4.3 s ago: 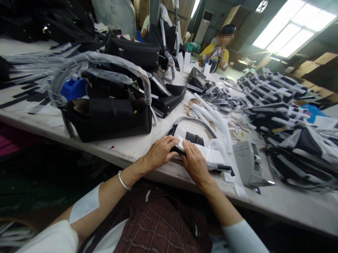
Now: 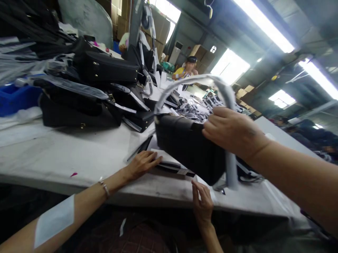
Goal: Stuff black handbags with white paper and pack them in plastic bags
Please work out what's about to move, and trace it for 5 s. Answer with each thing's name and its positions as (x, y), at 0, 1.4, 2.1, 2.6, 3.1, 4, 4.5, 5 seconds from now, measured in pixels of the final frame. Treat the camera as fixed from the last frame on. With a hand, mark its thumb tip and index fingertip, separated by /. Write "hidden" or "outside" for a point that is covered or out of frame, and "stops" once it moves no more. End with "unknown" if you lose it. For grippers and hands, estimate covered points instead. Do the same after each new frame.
black handbag wrapped in white paper: (163, 157) (169, 141) (170, 141) (169, 135) (169, 134) (168, 154) stops
translucent white wrapping strip: hidden (198, 168) (200, 166) (160, 186) (147, 188) (152, 184) (152, 185) (169, 129)
left hand: (152, 161)/(162, 159) (147, 150)/(149, 140) (146, 150)/(148, 140) (145, 148)/(145, 138) (145, 148)/(145, 138) (154, 165)/(161, 162) stops
right hand: (176, 158)/(175, 157) (202, 179)/(203, 174) (208, 169)/(205, 171) (183, 167)/(181, 165) (147, 163)/(149, 149) (166, 133)/(168, 133) (166, 132)/(167, 131) (174, 131)/(177, 129)

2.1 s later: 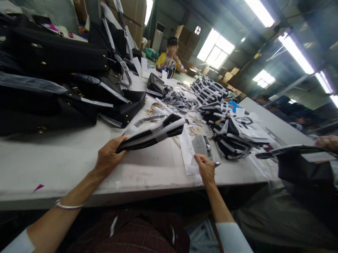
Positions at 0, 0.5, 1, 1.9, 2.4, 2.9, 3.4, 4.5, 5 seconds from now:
black handbag wrapped in white paper: (153, 133) (151, 127) (151, 126) (153, 147) (150, 146) (151, 147) (147, 148) (149, 147) (154, 148)
translucent white wrapping strip: (188, 153) (149, 180) (135, 185) (138, 180) (140, 181) (150, 120) (137, 134) (137, 137) (142, 143)
left hand: (127, 147)/(128, 136) (126, 145)/(124, 134) (125, 144)/(123, 133) (138, 161)/(146, 156) (137, 159)/(143, 155) (136, 159)/(143, 155) (137, 160)/(144, 155) (137, 158)/(144, 154) (134, 157)/(141, 150)
right hand: (196, 155)/(194, 157) (171, 157)/(169, 156) (133, 159)/(134, 144) (151, 126)/(153, 125) (151, 124)/(153, 123) (158, 121)/(162, 119) (134, 133)/(141, 139) (150, 123)/(151, 126) (143, 156)/(139, 152)

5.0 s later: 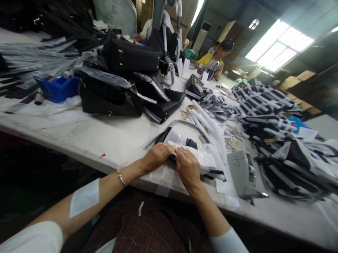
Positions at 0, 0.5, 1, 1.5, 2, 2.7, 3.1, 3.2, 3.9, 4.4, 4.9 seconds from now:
black handbag wrapped in white paper: (190, 150) (189, 153) (191, 154) (192, 155) (191, 155) (191, 156) (192, 156) stops
translucent white wrapping strip: (178, 143) (179, 148) (181, 150) (179, 162) (174, 175) (178, 158) (179, 156) (180, 156) (180, 149) stops
left hand: (170, 154)/(176, 148) (171, 156)/(176, 153) (173, 160)/(180, 158) (175, 164)/(178, 158) (176, 164)/(178, 161) (178, 162)/(176, 160) (176, 152)/(175, 155) (177, 153)/(177, 154) (178, 166)/(185, 163) (175, 167)/(185, 163) (174, 166)/(185, 163)
right hand: (177, 155)/(174, 150) (177, 175)/(173, 170) (180, 182)/(173, 181) (184, 175)/(178, 172) (180, 189)/(171, 188) (180, 153)/(181, 158) (180, 152)/(181, 155) (180, 152)/(181, 155) (246, 158)/(244, 158) (258, 179)/(257, 183) (267, 199)/(269, 204)

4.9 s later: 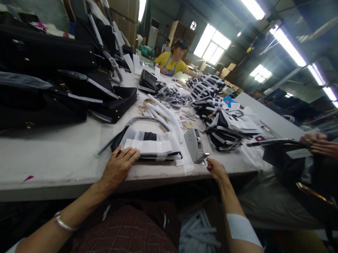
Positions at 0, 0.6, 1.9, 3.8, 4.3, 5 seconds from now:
black handbag wrapped in white paper: (149, 145) (146, 146) (147, 145) (140, 153) (140, 154) (144, 156)
translucent white wrapping strip: (137, 141) (137, 141) (135, 142) (129, 158) stops
left hand: (129, 160)/(141, 153) (133, 161)/(140, 153) (134, 159)/(139, 153) (120, 125)/(121, 128) stops
right hand: (208, 157)/(210, 160) (150, 147)/(156, 149) (148, 134)/(151, 128) (145, 118)/(146, 118) (148, 118)/(149, 119) (157, 110)/(156, 109)

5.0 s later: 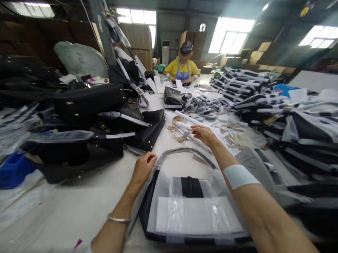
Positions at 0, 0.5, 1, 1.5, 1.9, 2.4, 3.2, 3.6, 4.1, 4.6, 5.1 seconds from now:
black handbag wrapped in white paper: (192, 204) (192, 204) (192, 204) (192, 204) (192, 204) (192, 204) (187, 207) (184, 210) stops
small hang tag with string: (189, 134) (182, 147) (182, 167) (186, 190) (186, 180) (206, 182) (178, 175) (159, 169) (151, 166) stops
left hand: (156, 157)/(156, 159) (176, 157)/(177, 140) (172, 168)/(175, 165) (173, 168)/(174, 174) (176, 167)/(181, 168) (150, 163)/(154, 166) (155, 165)/(156, 166) (151, 162)/(151, 165) (150, 159)/(150, 163) (152, 162)/(152, 162) (150, 160)/(150, 161)
right hand: (192, 129)/(190, 127) (190, 142)/(188, 136) (200, 172)/(199, 162) (208, 209)/(183, 185) (206, 200)/(201, 198) (179, 156)/(184, 162) (161, 170)/(164, 171) (157, 169)/(161, 166) (157, 173)/(153, 163) (154, 163)/(152, 163) (151, 167)/(156, 169)

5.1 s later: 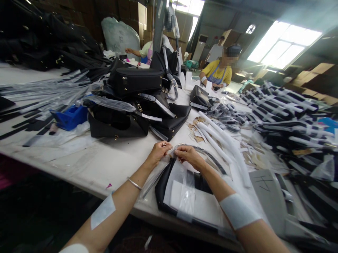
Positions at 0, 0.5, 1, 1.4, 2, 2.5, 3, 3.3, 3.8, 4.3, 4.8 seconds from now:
black handbag wrapped in white paper: (196, 194) (196, 194) (196, 194) (196, 194) (196, 194) (196, 194) (201, 195) (217, 200) (216, 187) (210, 175) (218, 198)
small hang tag with string: (172, 153) (172, 149) (171, 151) (159, 153) (161, 151) (154, 158) hidden hidden hidden hidden hidden
left hand: (173, 146)/(171, 147) (173, 149)/(175, 151) (171, 151)/(170, 154) (154, 152)/(154, 155) (162, 150)/(161, 153) (151, 155)/(149, 154) (182, 150)/(185, 148) (190, 152)/(193, 151) stops
right hand: (173, 152)/(175, 155) (171, 154)/(171, 152) (173, 153)/(173, 150) (170, 155)/(169, 155) (167, 160)/(162, 160) (178, 154)/(175, 151) (228, 172)/(222, 168) (238, 175)/(234, 173) (222, 135)/(225, 138) unknown

